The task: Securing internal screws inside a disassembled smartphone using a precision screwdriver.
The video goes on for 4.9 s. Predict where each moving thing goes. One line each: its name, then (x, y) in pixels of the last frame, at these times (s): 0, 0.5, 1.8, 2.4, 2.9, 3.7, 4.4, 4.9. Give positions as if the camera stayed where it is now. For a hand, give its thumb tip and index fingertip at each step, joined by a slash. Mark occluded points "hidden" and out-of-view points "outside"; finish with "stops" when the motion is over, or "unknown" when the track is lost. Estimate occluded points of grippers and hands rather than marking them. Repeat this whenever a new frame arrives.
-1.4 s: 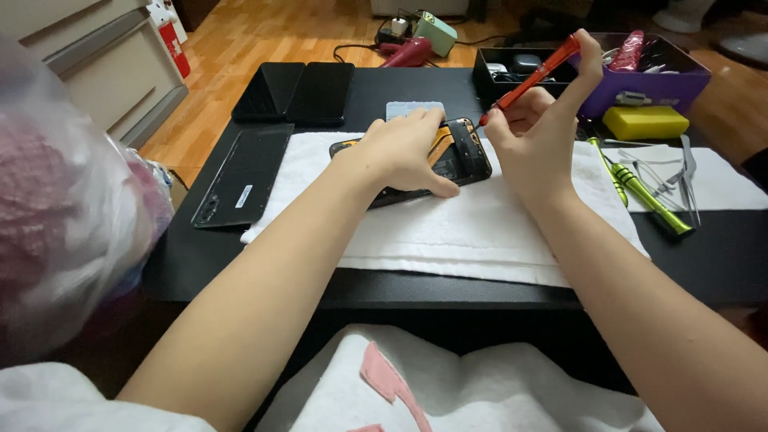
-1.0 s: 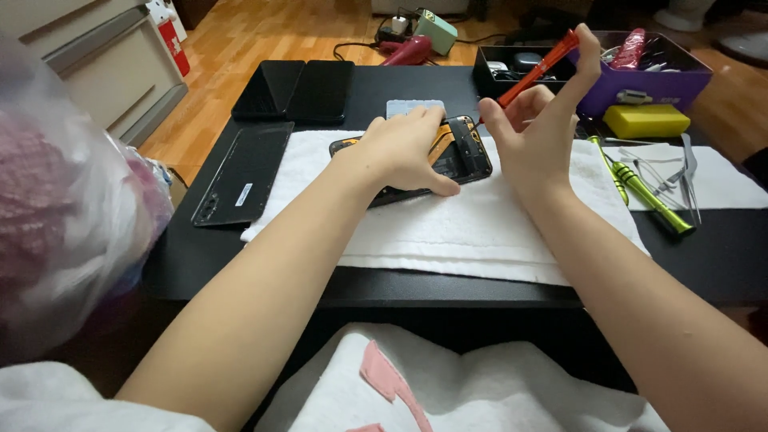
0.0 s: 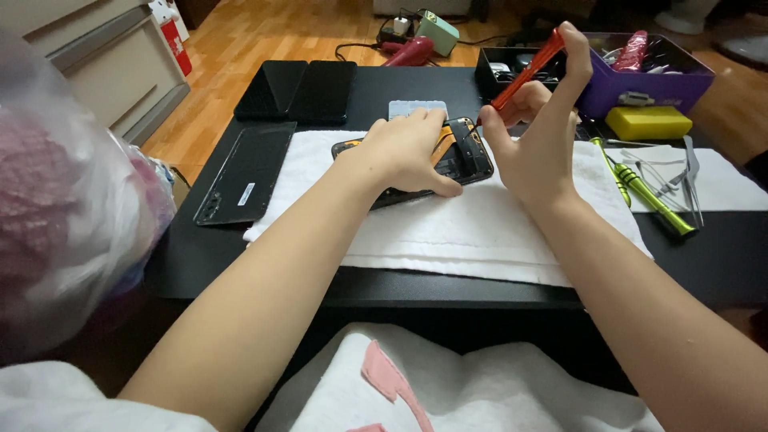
left hand: (461, 194)/(438, 141) (462, 194)/(439, 143) (462, 194)/(438, 142) (462, 195)/(440, 141) (460, 192)/(438, 144) (462, 194)/(438, 140) (465, 190)/(450, 137) (456, 149)/(459, 155)
right hand: (489, 106)/(559, 31) (485, 100)/(560, 32) (489, 109)/(564, 28) (473, 96)/(565, 32) (497, 108)/(572, 30) (488, 104)/(561, 32) (478, 113)/(540, 38) (479, 113)/(545, 36)

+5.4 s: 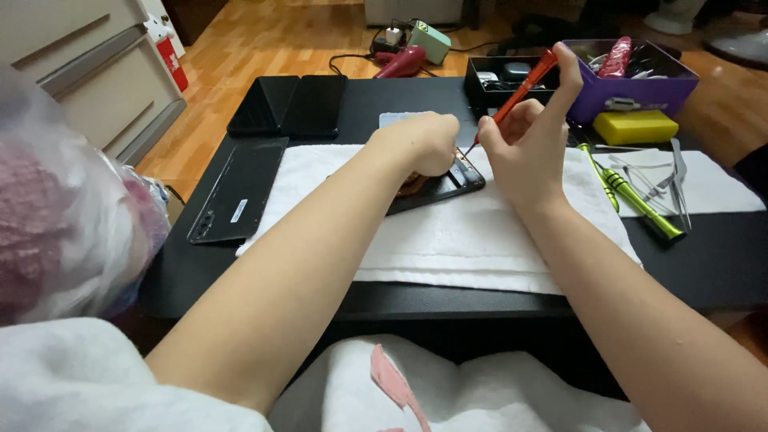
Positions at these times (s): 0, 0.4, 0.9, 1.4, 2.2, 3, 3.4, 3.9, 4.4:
red precision screwdriver: (517, 95) (517, 95) (515, 95) (517, 95) (529, 95) (511, 94) (502, 93) (477, 92) (488, 93)
left hand: (441, 151)/(442, 155) (437, 161)/(446, 152) (435, 161)/(445, 151) (407, 124)/(418, 124) (356, 129)/(382, 129) (447, 148)/(430, 128) (473, 202)/(427, 148) stops
right hand: (487, 119)/(555, 47) (488, 124)/(546, 49) (488, 123)/(548, 48) (488, 123)/(548, 51) (499, 116)/(569, 51) (482, 120)/(534, 50) (478, 120)/(521, 47) (467, 127)/(485, 49) (475, 128)/(501, 40)

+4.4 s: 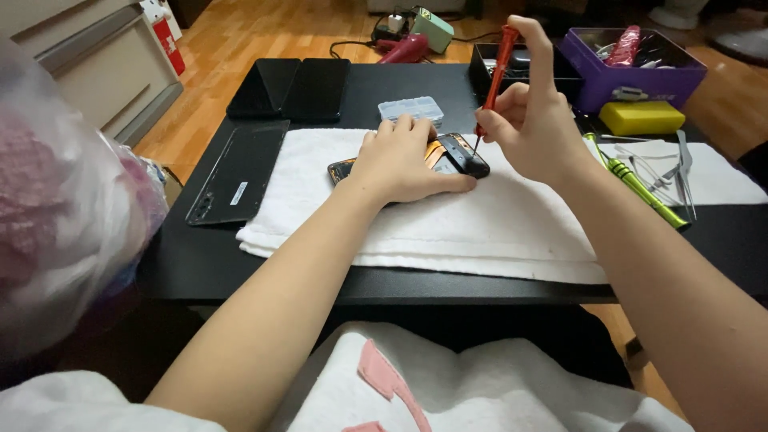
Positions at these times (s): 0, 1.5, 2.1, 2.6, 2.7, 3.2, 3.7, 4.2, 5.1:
red precision screwdriver: (496, 79) (488, 78) (503, 81) (511, 86) (512, 86) (493, 79) (509, 81) stops
right hand: (481, 115)/(511, 23) (472, 123)/(499, 25) (467, 126)/(524, 28) (489, 126)/(538, 35) (478, 126)/(540, 34) (473, 128)/(512, 26) (475, 116)/(535, 32) (485, 122)/(529, 27) (494, 116)/(521, 27)

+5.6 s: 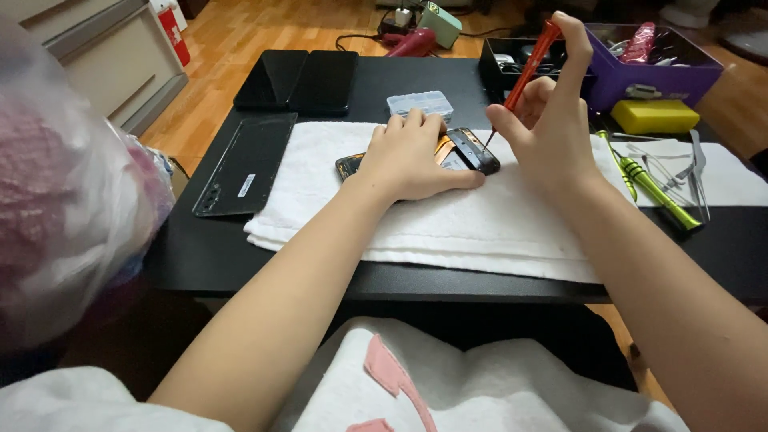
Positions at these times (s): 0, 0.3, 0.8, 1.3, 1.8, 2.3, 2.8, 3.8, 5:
right hand: (491, 108)/(555, 23) (505, 114)/(551, 23) (497, 110)/(566, 27) (506, 114)/(566, 31) (502, 111)/(568, 28) (497, 108)/(573, 29) (494, 115)/(569, 30) (497, 110)/(573, 26) (499, 111)/(564, 35)

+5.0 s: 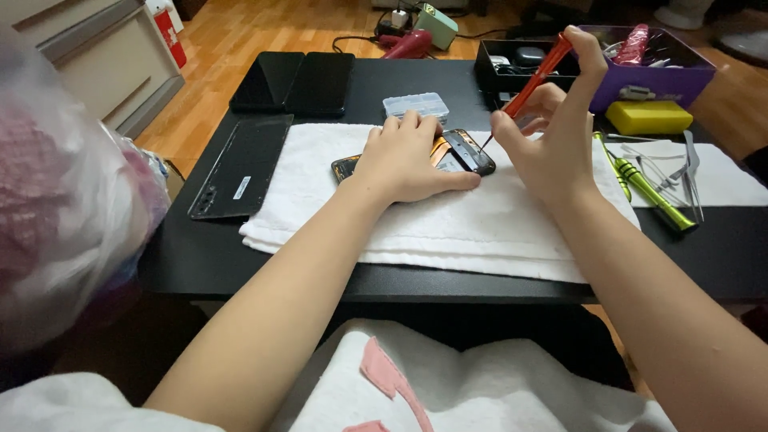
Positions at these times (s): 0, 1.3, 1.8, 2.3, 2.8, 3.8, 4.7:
red precision screwdriver: (533, 82) (542, 82) (551, 84) (562, 86) (563, 87) (559, 88) (555, 89)
left hand: (485, 180)/(439, 134) (483, 182)/(439, 133) (479, 149)/(480, 151) (469, 143)/(474, 151) (460, 143)/(469, 144) (387, 107)/(393, 112) (374, 111)/(402, 114)
right hand: (496, 112)/(560, 37) (510, 120)/(571, 34) (519, 119)/(583, 39) (531, 118)/(599, 41) (531, 120)/(598, 44) (526, 116)/(596, 43) (522, 117)/(593, 43)

